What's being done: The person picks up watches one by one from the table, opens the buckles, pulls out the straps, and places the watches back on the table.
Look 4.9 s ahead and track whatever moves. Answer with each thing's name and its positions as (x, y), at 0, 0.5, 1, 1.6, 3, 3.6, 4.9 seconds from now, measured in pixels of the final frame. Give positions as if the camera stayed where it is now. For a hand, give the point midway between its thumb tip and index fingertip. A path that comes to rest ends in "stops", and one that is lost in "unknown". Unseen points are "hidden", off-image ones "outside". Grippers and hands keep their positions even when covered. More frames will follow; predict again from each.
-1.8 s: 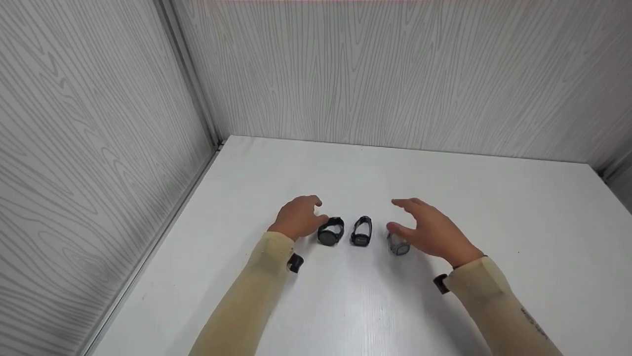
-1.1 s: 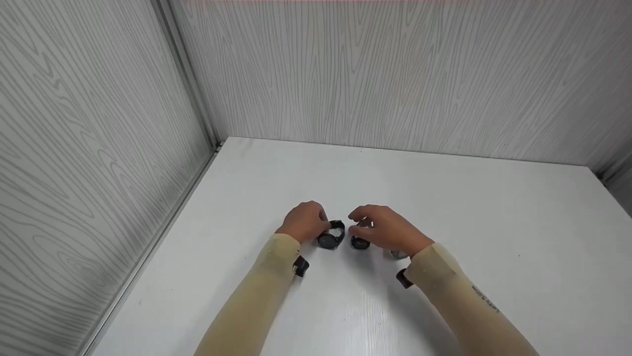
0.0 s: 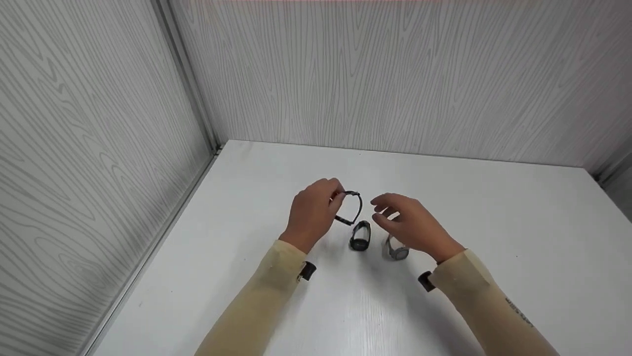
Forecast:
black watch with round face: (349, 209) (371, 219) (383, 215) (381, 214) (385, 224) (386, 225) (385, 230)
left hand: (340, 190) (364, 198) (373, 200) (375, 205) (383, 211) (381, 214) (385, 216)
right hand: (366, 206) (374, 200) (383, 202) (381, 200) (385, 208) (386, 215) (386, 217)

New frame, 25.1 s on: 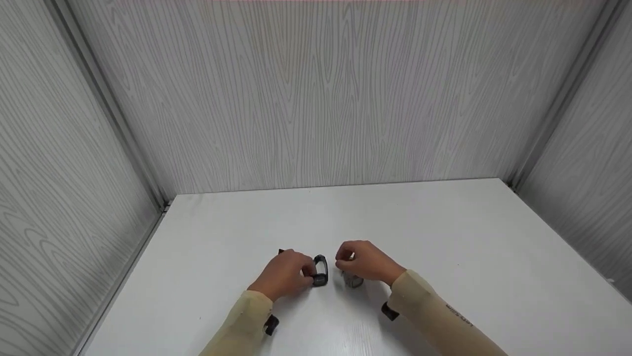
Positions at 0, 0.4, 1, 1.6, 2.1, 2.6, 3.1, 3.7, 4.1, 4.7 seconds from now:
black watch with slim strap: (320, 271) (323, 263) (334, 240) (353, 248) (360, 252) (350, 254) stops
left hand: (311, 274) (313, 268) (323, 250) (339, 260) (347, 255) (346, 235) (344, 238) (348, 243) stops
right hand: (333, 258) (337, 255) (350, 222) (351, 228) (356, 229) (348, 232) (344, 235) (347, 242) stops

